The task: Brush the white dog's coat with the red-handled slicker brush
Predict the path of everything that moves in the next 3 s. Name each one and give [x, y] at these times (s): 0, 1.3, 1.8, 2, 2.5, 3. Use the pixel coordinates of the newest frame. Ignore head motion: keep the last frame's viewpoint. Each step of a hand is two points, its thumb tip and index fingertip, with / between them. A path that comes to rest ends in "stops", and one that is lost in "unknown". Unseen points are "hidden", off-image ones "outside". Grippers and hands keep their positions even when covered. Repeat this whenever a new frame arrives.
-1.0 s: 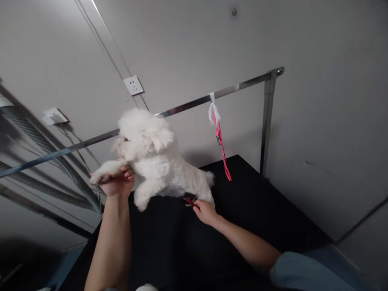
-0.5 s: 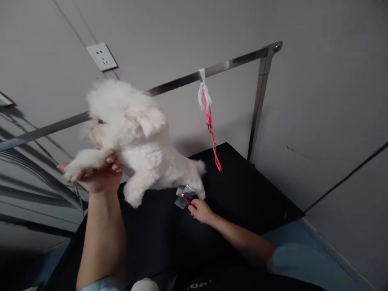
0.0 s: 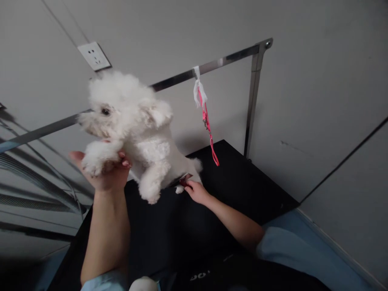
red-handled slicker brush: [185, 180] [176, 198] [166, 191] [173, 224] [179, 237] [195, 215]
fluffy white dog: [144, 144] [157, 155] [151, 167] [158, 183] [168, 204] [195, 201]
left hand: [57, 150]/[105, 144] [154, 143]/[143, 126] [135, 212]/[135, 210] [144, 236]/[145, 236] [158, 270]/[157, 277] [169, 251]/[166, 252]
right hand: [187, 196]/[185, 197] [177, 201]/[175, 204] [174, 206]/[171, 206] [176, 222]/[175, 227] [190, 236]/[189, 233] [197, 227]/[195, 227]

